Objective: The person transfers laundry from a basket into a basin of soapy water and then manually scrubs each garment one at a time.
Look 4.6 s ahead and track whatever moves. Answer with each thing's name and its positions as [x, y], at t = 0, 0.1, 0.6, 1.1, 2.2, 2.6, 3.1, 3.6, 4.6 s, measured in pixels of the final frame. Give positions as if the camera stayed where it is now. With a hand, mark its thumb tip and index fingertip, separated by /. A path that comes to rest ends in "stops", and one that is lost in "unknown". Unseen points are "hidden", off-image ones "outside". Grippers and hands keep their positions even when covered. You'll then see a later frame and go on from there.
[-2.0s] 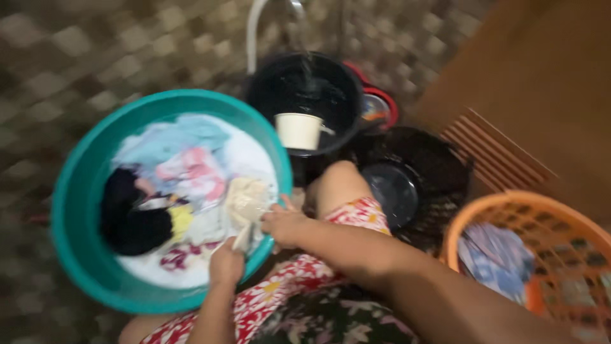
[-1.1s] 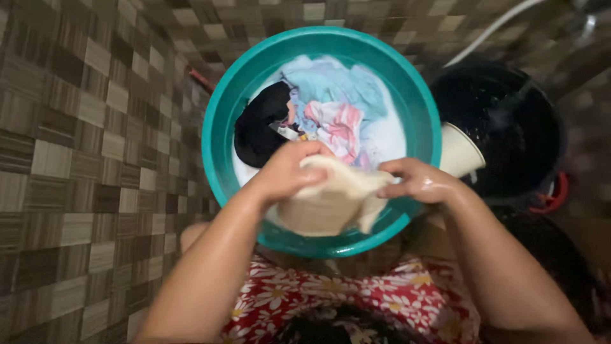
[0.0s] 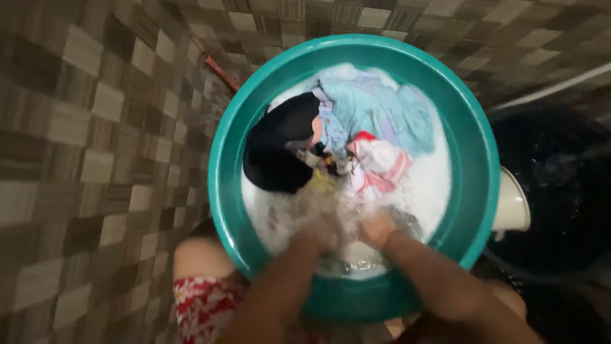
beige cloth garment: [344, 225] [350, 217] outside outside [364, 258] [386, 240] [390, 294] [445, 308] [397, 343]
left hand: [336, 242]/[334, 210] [338, 239]/[335, 208] [378, 269]/[372, 259] [422, 309]/[415, 282] [346, 263]/[338, 237] [349, 252]/[344, 215] [336, 205]/[355, 198] [424, 230]/[423, 205] [402, 206]/[399, 182]
right hand: [351, 235]/[350, 211] [352, 236]/[349, 210] [453, 265]/[441, 228] [428, 316]/[433, 256] [380, 230]/[375, 223] [358, 241]/[363, 232] [409, 216]/[387, 200] [451, 220]/[404, 206] [411, 244]/[394, 205]

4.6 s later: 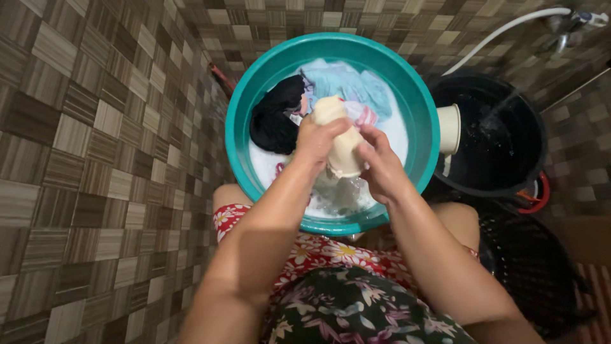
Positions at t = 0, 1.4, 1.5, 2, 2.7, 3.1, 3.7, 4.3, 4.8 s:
beige cloth garment: [339, 139] [480, 199] [560, 263] outside outside hidden hidden hidden hidden
small white garment: hidden hidden hidden hidden [317, 184] [317, 184] [326, 195] [342, 174] [320, 191]
left hand: [351, 123]/[348, 113] [451, 222]/[461, 172] [502, 283]/[531, 225] outside [488, 318]/[504, 286] [334, 195]/[326, 186] [317, 197]/[310, 197] [352, 158]/[352, 149] [324, 177]/[324, 171]
right hand: [358, 141]/[348, 130] [419, 216]/[449, 196] [476, 259]/[511, 247] outside [513, 296]/[560, 293] [357, 205]/[362, 186] [347, 216]/[333, 207] [360, 150]/[352, 144] [365, 190]/[377, 187]

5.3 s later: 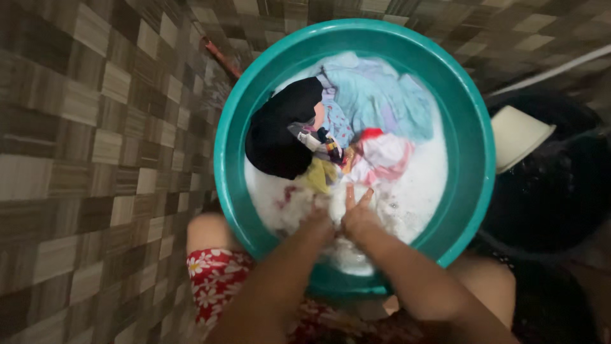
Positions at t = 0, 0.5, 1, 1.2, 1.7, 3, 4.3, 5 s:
small white garment: [336, 212] [337, 220] [395, 238] [428, 266] [376, 240] [376, 210] [360, 214] outside
left hand: [337, 226]/[334, 220] [326, 225]/[321, 221] [362, 253]/[368, 226] [402, 319]/[428, 261] [360, 250]/[352, 246] [352, 169]/[370, 170] [357, 179]/[363, 195] [396, 243]/[397, 230]
right hand: [337, 231]/[353, 187] [331, 221]/[337, 201] [424, 242]/[420, 231] [460, 262]/[455, 244] [386, 268]/[387, 246] [388, 246]/[396, 215] [352, 233]/[363, 222] outside

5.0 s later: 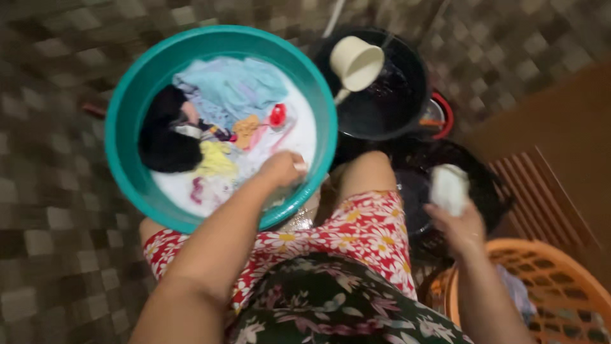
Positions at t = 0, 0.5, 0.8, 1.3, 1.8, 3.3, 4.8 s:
small cream garment: [298, 172] [302, 150] [281, 148] [277, 195] [278, 188] [263, 119] outside
left hand: [302, 175]/[300, 166] [312, 118]/[313, 118] [294, 126]/[299, 117] [277, 199]/[274, 197] [280, 171]/[273, 171] [266, 88]/[275, 86] outside/[601, 343]
right hand: [430, 210]/[440, 198] [466, 261]/[496, 262] [365, 181]/[379, 151] [294, 206]/[289, 200] [279, 205]/[274, 184] [256, 156]/[249, 139] outside

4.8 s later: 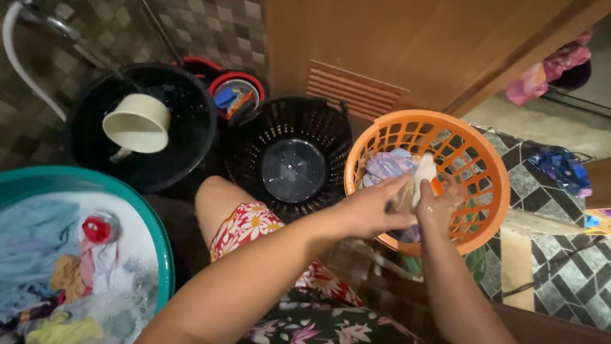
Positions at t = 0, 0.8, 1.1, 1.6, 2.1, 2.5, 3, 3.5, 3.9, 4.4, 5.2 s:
gray garment with green trim: hidden [99, 316] [99, 316] [139, 303] outside outside outside outside [56, 320] outside [98, 316]
left hand: [411, 224]/[406, 177] [138, 259]/[112, 245] [103, 320]/[86, 314] [145, 326]/[141, 324] outside outside [79, 341]/outside outside [24, 338]/[14, 322] unknown
right hand: [424, 183]/[447, 177] [138, 263]/[106, 239] [123, 310]/[108, 302] [146, 288]/[150, 283] [121, 297]/[95, 291] [89, 317]/[77, 317] outside outside [113, 318]/[99, 304] outside [130, 309]/[117, 278]

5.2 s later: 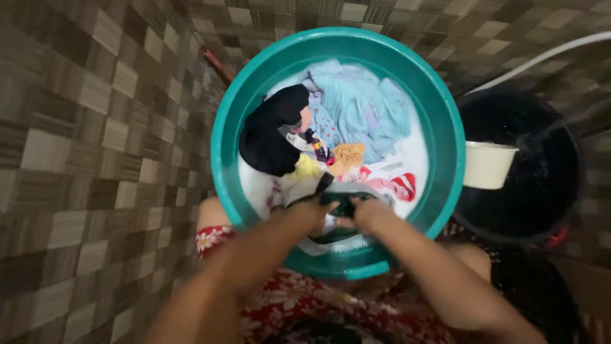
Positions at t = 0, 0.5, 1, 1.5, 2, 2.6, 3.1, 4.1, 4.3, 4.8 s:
gray garment with green trim: [336, 210] [326, 222] [336, 218] [391, 273] [396, 206] [343, 198] [337, 231] [454, 184] [408, 188] [410, 135]
left hand: [333, 231]/[336, 207] [324, 225]/[317, 205] [334, 238]/[326, 223] [426, 248]/[400, 194] [501, 133]/[506, 83] [334, 209]/[335, 177] [327, 216]/[317, 183] [368, 187]/[367, 171] [409, 157]/[408, 129] [400, 89]/[426, 85]
right hand: [339, 228]/[353, 202] [332, 232]/[341, 216] [341, 229]/[344, 214] [511, 202]/[492, 161] [469, 160]/[510, 101] [351, 201]/[349, 190] [325, 199]/[330, 194] [537, 163]/[515, 175] [419, 212]/[434, 185] [406, 159]/[416, 137]

